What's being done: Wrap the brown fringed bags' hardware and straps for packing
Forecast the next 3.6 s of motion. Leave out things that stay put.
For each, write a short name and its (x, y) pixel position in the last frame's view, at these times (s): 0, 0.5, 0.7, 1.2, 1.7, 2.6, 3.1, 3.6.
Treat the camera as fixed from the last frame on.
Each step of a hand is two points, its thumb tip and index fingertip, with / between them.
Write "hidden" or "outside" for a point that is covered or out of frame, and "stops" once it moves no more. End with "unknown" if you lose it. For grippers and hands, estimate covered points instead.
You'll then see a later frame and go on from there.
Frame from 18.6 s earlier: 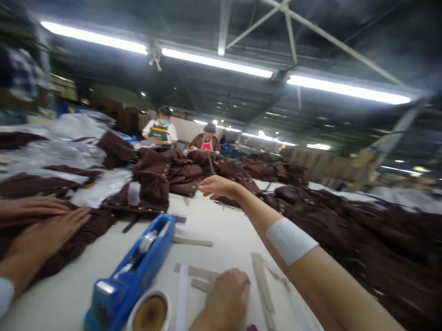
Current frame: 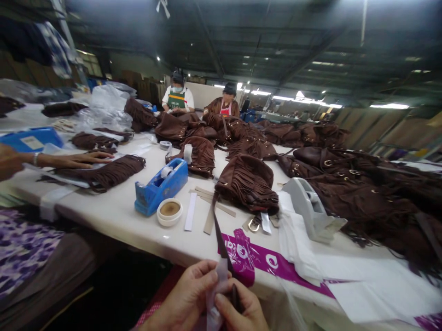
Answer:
brown fringed bag with long strap: (247, 184) (247, 185) (246, 186) (252, 185) (255, 185) stops
translucent white wrapping sleeve: (217, 292) (208, 296) (202, 293) (228, 312) (235, 328) outside outside outside
left hand: (222, 276)/(225, 275) (218, 283)/(215, 291) (213, 287)/(204, 296) (235, 317)/outside (249, 329)/outside outside outside outside

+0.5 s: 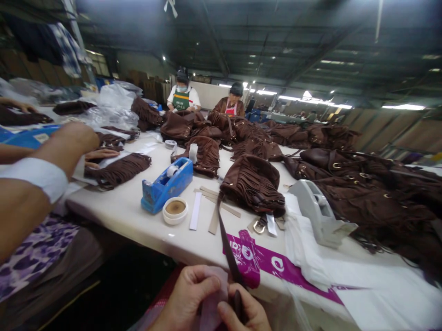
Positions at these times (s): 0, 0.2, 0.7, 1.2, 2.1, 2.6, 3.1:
brown fringed bag with long strap: (253, 185) (252, 185) (258, 185) (261, 185) stops
translucent white wrapping sleeve: (213, 294) (207, 291) (233, 311) (240, 328) outside outside outside
left hand: (223, 282)/(220, 289) (218, 286)/(209, 294) (240, 317)/outside (254, 330)/outside outside outside outside

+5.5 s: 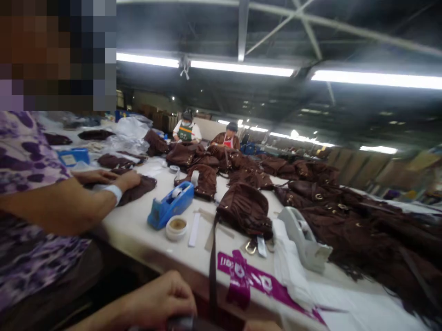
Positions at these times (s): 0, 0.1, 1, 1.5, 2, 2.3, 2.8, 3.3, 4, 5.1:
brown fringed bag with long strap: (245, 211) (243, 212) (232, 215) (226, 214) (228, 215) (230, 213) (236, 213) (238, 209) (238, 211) (236, 214)
translucent white wrapping sleeve: (181, 324) outside (188, 306) (182, 286) (168, 267) (181, 260) (187, 254) (183, 254) hidden (185, 274)
left hand: (201, 310)/(191, 330) (202, 328)/outside (193, 288)/(191, 306) (186, 270)/(181, 290) (178, 254)/(174, 274) (185, 248)/(178, 266) (191, 244)/(184, 261) (185, 249)/(183, 261) (181, 249)/(188, 252) (196, 253)/(197, 260)

